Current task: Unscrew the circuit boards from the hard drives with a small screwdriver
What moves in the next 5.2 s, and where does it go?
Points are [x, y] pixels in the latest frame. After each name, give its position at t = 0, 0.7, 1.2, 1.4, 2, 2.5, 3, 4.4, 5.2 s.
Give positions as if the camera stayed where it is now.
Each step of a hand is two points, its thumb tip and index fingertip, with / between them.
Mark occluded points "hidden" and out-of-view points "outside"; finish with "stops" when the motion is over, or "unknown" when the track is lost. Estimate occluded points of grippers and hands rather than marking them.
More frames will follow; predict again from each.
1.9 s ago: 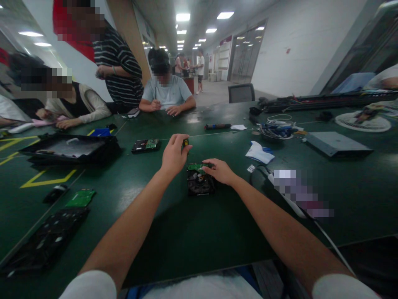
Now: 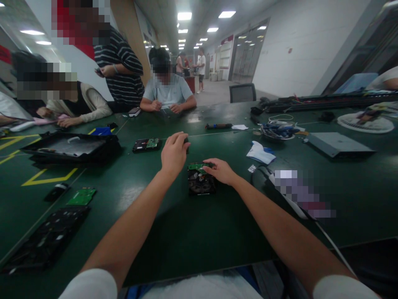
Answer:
yellow and black screwdriver: [187, 148] [187, 145] [186, 146] [185, 146] [186, 147] [190, 146] [186, 145] [212, 156] [215, 164]
black hard drive with round hub: [201, 181] [201, 180] [201, 181] [202, 181] [201, 181] [201, 181] [201, 181] [199, 185] [175, 189]
notched green circuit board: [197, 167] [197, 166] [197, 166] [197, 166] [197, 167] [197, 167] [197, 167] [204, 173] [180, 179]
left hand: [187, 143]/[188, 137] [187, 145]/[189, 135] [185, 145]/[188, 135] [191, 145]/[186, 137] [193, 145]/[190, 138] [200, 147]/[199, 146] [191, 148]/[189, 143] [212, 160]/[204, 151] [186, 191]/[174, 170]
right hand: [203, 168]/[203, 162] [203, 167]/[202, 162] [203, 168]/[203, 162] [203, 168]/[202, 162] [203, 167]/[202, 162] [203, 168]/[203, 162] [203, 167]/[203, 162] [213, 159]/[208, 146] [216, 166]/[214, 156]

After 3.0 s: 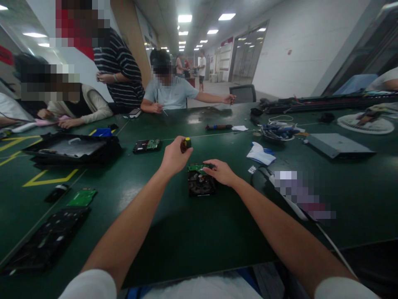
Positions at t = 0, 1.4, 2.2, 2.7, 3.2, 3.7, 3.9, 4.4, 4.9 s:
yellow and black screwdriver: [186, 146] [213, 157] [216, 165] [212, 171] [212, 171] [211, 170] [211, 170] [211, 167] [219, 164]
black hard drive with round hub: [201, 182] [199, 186] [176, 190] [139, 209] stops
black hard drive: [50, 237] [50, 237] [50, 237] [50, 237] [65, 222] [73, 214] [93, 199] [147, 165] [187, 169]
notched green circuit board: [197, 168] [205, 174] [180, 180] [145, 192] stops
squarish green circuit board: [83, 198] [83, 198] [83, 198] [83, 198] [83, 198] [105, 186] [121, 176] [166, 157] [208, 163]
left hand: [191, 149]/[189, 144] [213, 161]/[204, 152] [186, 193]/[174, 171] [117, 198]/[99, 191] unknown
right hand: [203, 168]/[203, 163] [213, 160]/[208, 147] [216, 167]/[215, 157] [213, 173]/[210, 162] [212, 172]/[209, 166] [212, 172]/[209, 166] [212, 172]/[208, 166] [204, 166]/[209, 163] [213, 164]/[217, 165]

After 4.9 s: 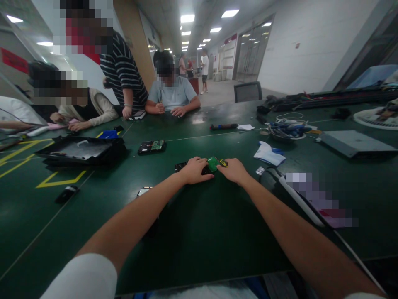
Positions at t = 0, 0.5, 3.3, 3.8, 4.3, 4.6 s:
yellow and black screwdriver: [225, 164] [225, 162] [222, 166] [243, 156] [234, 178] [226, 174]
squarish green circuit board: [213, 164] [214, 164] [214, 159] [226, 158] [211, 163] [204, 168]
left hand: [213, 177]/[209, 167] [185, 191]/[174, 177] [110, 187]/[100, 188] [108, 186]/[92, 189] unknown
right hand: [218, 165]/[222, 166] [219, 164]/[222, 165] [219, 165]/[215, 159] [232, 154]/[231, 152] [220, 163]/[219, 162] [213, 168]/[213, 163]

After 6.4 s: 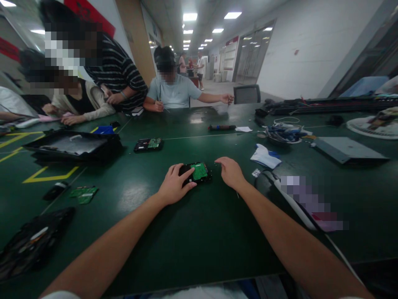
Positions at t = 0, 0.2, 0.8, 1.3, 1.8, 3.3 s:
left hand: [194, 183]/[194, 169] [195, 183]/[194, 168] [195, 172]/[194, 163] [197, 175]/[194, 168] [197, 176]/[195, 166] [194, 171]/[193, 163]
right hand: [223, 165]/[214, 163] [214, 166]/[211, 162] [223, 164]/[213, 159] [214, 165]/[211, 162] [210, 166]/[207, 166] [214, 166]/[210, 164]

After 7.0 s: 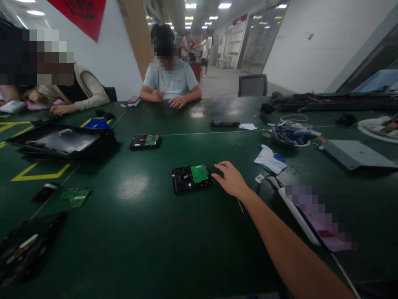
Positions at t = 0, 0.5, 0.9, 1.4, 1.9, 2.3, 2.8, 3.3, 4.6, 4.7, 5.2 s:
yellow and black screwdriver: [239, 203] [243, 201] [242, 203] [243, 206] [244, 199] [239, 191] [231, 211] [229, 208] [241, 203] [240, 204] hidden
black hard drive: [192, 179] [192, 179] [192, 179] [194, 178] [193, 179] [193, 180] [190, 180] [186, 188] [177, 181] stops
squarish green circuit board: [200, 173] [200, 173] [200, 173] [200, 173] [198, 172] [198, 173] [198, 173] [195, 186] [175, 185] [173, 185] [169, 183]
right hand: [214, 173]/[213, 165] [220, 170]/[217, 165] [216, 173]/[210, 171] [212, 175]/[210, 175] [221, 168]/[217, 167] [219, 167]/[218, 170] [203, 174]/[202, 176] [205, 172]/[204, 173] [218, 171]/[217, 172] [219, 171]/[217, 171] [213, 174]/[212, 174]

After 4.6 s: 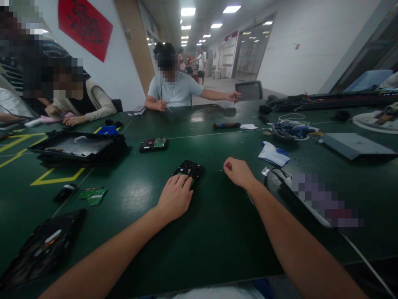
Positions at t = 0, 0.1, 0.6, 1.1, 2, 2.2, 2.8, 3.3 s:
black hard drive: [187, 177] [186, 177] [185, 177] [186, 177] [207, 179] [205, 179] [205, 183] [205, 183]
squarish green circuit board: [185, 182] [184, 182] [179, 181] [179, 181] [198, 179] [198, 179] [202, 183] [203, 183]
left hand: [192, 191]/[194, 180] [186, 193]/[189, 185] [186, 188]/[176, 179] [185, 189]/[177, 177] [202, 193]/[201, 174] [202, 193]/[197, 171] [203, 194]/[200, 175] [202, 189]/[201, 176]
right hand: [225, 168]/[224, 168] [226, 167]/[224, 168] [221, 170]/[220, 171] [215, 168]/[213, 171] [224, 163]/[222, 165] [213, 167]/[211, 169] [209, 171]/[209, 173] [208, 173]/[208, 175]

